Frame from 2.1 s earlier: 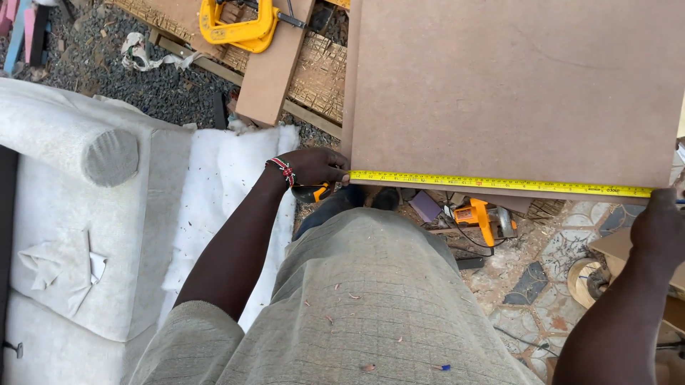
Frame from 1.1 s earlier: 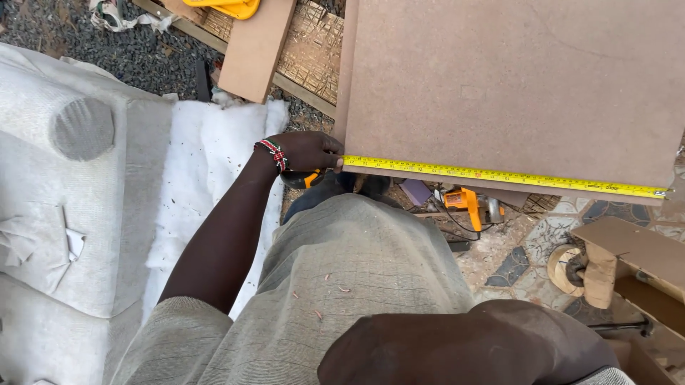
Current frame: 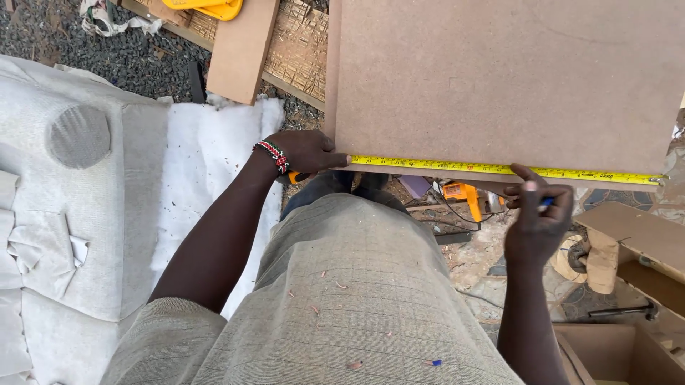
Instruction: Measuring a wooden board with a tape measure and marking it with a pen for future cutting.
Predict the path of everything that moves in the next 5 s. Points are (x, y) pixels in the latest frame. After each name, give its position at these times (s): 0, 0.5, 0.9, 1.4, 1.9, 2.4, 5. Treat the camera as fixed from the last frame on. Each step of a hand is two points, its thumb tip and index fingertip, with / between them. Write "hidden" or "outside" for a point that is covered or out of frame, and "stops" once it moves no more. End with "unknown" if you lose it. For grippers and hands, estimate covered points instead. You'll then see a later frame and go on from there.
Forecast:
yellow tape measure: (486, 168) (496, 167) (495, 167) (493, 166) (492, 166) (493, 165) (503, 166)
blue pen: (547, 202) (415, 200) (392, 177) (388, 173) (387, 173) (388, 175) hidden
left hand: (351, 159)/(316, 169) (354, 156)/(325, 174) (356, 156)/(325, 173) (356, 153)/(327, 172) (356, 151)/(328, 172) (356, 151)/(328, 171) (358, 155)/(332, 176)
right hand: (528, 181)/(533, 194) (398, 188)/(390, 192) (382, 169)/(376, 157) (372, 168)/(375, 162) (371, 168)/(374, 162) (373, 169)/(375, 163) outside

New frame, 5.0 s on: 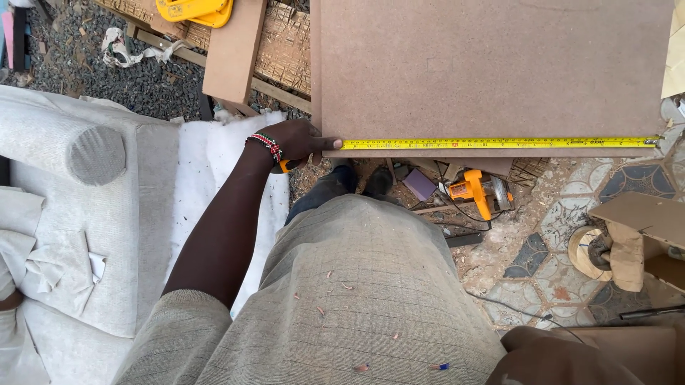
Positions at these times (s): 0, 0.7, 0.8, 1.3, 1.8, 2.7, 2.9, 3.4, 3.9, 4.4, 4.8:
yellow tape measure: (482, 142) (477, 143) (473, 143) (466, 143) (479, 141) stops
right hand: outside (378, 186)/(377, 180) (370, 198)/(368, 173) (381, 191)/(379, 156) (408, 183)/(389, 168) (416, 152)/(420, 143) (408, 157)/(410, 150) (418, 157)/(421, 150) (408, 155)/(409, 150) stops

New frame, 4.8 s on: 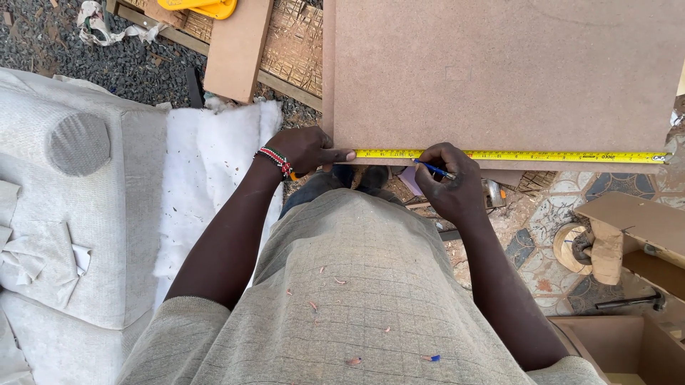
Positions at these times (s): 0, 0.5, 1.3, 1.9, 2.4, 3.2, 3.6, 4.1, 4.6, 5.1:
blue pen: (433, 169) (437, 178) (660, 217) (600, 217) (575, 181) (572, 181) (575, 181) (487, 184) (461, 174) (460, 177)
right hand: (421, 164)/(424, 159) (423, 171)/(426, 164) (664, 195)/(658, 194) (611, 195)/(594, 186) (554, 168)/(559, 162) (550, 171)/(551, 165) (549, 174)/(550, 169) (468, 177)/(473, 169) (444, 166)/(447, 161) (443, 169)/(447, 164)

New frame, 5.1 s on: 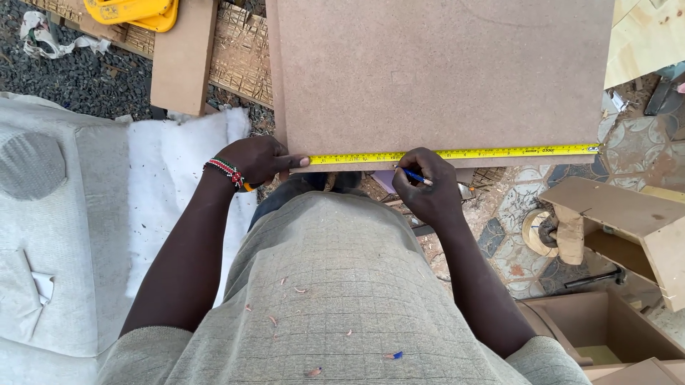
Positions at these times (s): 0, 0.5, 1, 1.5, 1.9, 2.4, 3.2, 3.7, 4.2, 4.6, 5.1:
blue pen: (414, 176) (418, 179) (412, 180) (398, 177) (393, 178) (394, 180) (385, 177) (394, 189) (398, 218) (386, 220) (371, 219)
right hand: (398, 170)/(400, 165) (398, 175)/(401, 172) (398, 170)/(402, 166) (382, 170)/(387, 164) (378, 169)/(383, 164) (378, 171)/(383, 168) (372, 169)/(376, 165) (375, 185)/(378, 183) (381, 217)/(383, 215) (368, 220)/(371, 216) (356, 210)/(360, 208)

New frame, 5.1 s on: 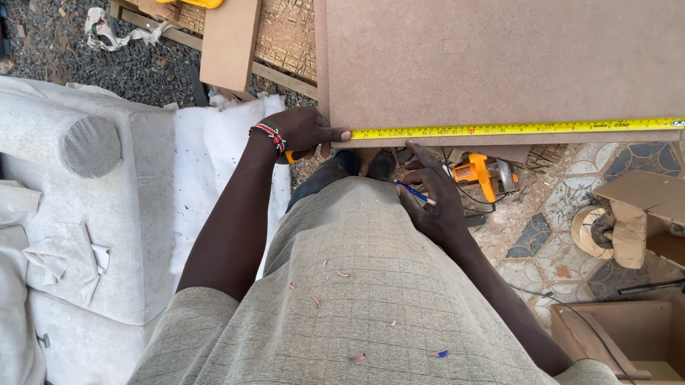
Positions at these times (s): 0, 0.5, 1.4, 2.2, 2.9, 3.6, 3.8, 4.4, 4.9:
yellow tape measure: (497, 129) (494, 129) (494, 128) (499, 130) (505, 128) (446, 129) (408, 138) (331, 168) (342, 168)
blue pen: (415, 192) (378, 191) (382, 198) hidden hidden hidden hidden hidden hidden
left hand: (348, 135)/(326, 155) (348, 137)/(325, 157) (348, 137)/(324, 157) (356, 143)/(320, 157) (363, 146)/(323, 162) (361, 149)/(317, 160) (364, 157)/(318, 158) (360, 169)/(315, 176) (359, 173)/(315, 177)
right hand: (400, 183)/(405, 181) (360, 187)/(369, 186) (368, 194)/(376, 193) (366, 203)/(372, 193) (381, 200)/(385, 192) (348, 211)/(351, 201) (336, 215)/(339, 204) (308, 201)/(315, 193) (279, 248)/(281, 238)

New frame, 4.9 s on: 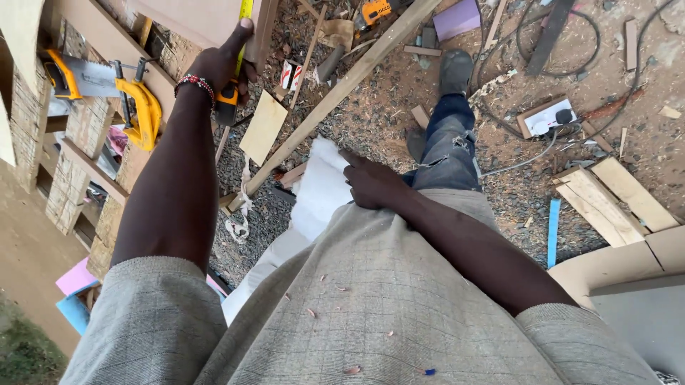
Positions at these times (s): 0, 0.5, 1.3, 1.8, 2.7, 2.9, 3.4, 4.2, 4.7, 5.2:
yellow tape measure: (242, 37) (236, 51) outside outside outside outside outside outside outside outside
left hand: (251, 19)/(252, 79) (244, 17)/(249, 77) (241, 8)/(251, 77) outside/(244, 68) outside/(239, 61) outside/(239, 64) outside/(237, 60) outside/(249, 64) outside/(247, 65) outside/(249, 65)
right hand: (353, 186)/(352, 180) (356, 195)/(358, 187) (365, 106)/(360, 90) outside outside outside outside outside outside outside

